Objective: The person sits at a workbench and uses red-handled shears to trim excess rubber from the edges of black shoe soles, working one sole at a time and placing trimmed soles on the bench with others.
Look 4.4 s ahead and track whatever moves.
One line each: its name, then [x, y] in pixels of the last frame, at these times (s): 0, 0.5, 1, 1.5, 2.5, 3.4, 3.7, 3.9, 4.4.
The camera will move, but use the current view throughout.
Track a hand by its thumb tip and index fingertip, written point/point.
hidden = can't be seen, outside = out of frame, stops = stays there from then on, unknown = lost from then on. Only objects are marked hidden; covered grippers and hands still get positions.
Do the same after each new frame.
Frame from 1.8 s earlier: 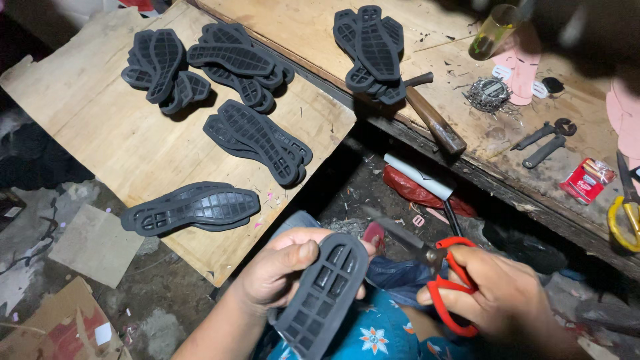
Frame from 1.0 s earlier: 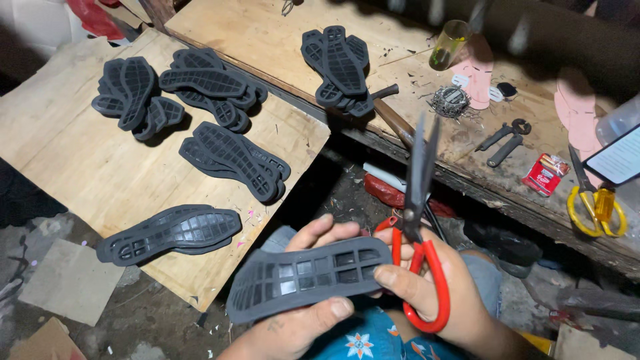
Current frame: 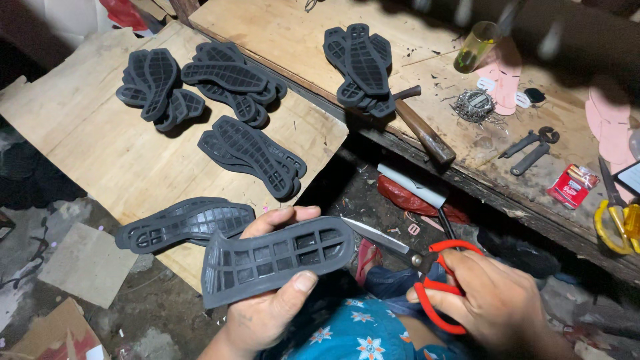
red-handled shears: [420, 261] [423, 265] [425, 268] [424, 273] [407, 263] [408, 268] [414, 272] [413, 277] [407, 249]
black rubber shoe sole: [275, 260] [275, 256] [279, 255] [289, 253] [320, 240] [319, 230] [309, 228] [304, 228] [324, 227]
left hand: [309, 276]/[287, 213] [307, 279]/[293, 203] [310, 281]/[302, 202] [316, 283]/[323, 218] [286, 220]/[334, 235] [324, 233]/[324, 215] [295, 224]/[299, 201] [291, 225]/[296, 201] [284, 219]/[280, 190]
right hand: [417, 299]/[440, 256] [423, 308]/[443, 268] [431, 310]/[451, 271] [432, 317]/[449, 273] [396, 302]/[395, 261] [378, 303]/[387, 263] [385, 306]/[394, 267] [386, 308]/[392, 268] [387, 282]/[387, 254]

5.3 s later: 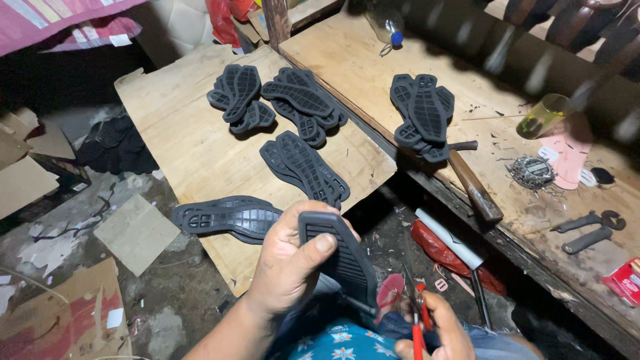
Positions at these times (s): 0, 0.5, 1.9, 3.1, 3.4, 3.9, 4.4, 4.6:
red-handled shears: [415, 305] [407, 308] [425, 323] [429, 314] [431, 313] [417, 288] [415, 289] [410, 295]
black rubber shoe sole: [345, 260] [348, 285] [338, 265] [302, 168] stops
black rubber shoe sole: [230, 218] [230, 218] [230, 218] [234, 219] [239, 194] [324, 247] [327, 232] [319, 229]
left hand: [329, 240]/[337, 217] [340, 269]/[347, 247] [347, 262]/[353, 245] [273, 248]/[264, 197] [258, 209]/[230, 172] [293, 204]/[303, 180] [329, 241]/[333, 209] [319, 232]/[327, 215]
right hand: [400, 341]/[413, 298] [393, 355]/[407, 299] [416, 359]/[422, 323] [416, 343]/[420, 324] [422, 345]/[423, 325] [413, 355]/[395, 285] [398, 334]/[396, 281] [413, 347]/[390, 295]

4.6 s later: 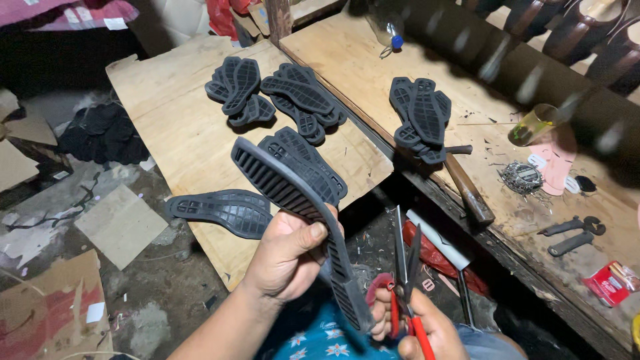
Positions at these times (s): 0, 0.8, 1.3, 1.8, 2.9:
red-handled shears: [403, 293] [387, 326] [388, 328] [388, 331] [377, 323]
black rubber shoe sole: [318, 225] [329, 232] [328, 232] [335, 239] [335, 247]
left hand: [322, 227]/[329, 211] [333, 235]/[341, 214] [333, 238]/[334, 222] [342, 244]/[352, 235] [329, 243]/[344, 237]
right hand: [406, 343]/[382, 292] [381, 356]/[372, 327] [378, 356]/[377, 328] [378, 359]/[378, 329] outside/[364, 323]

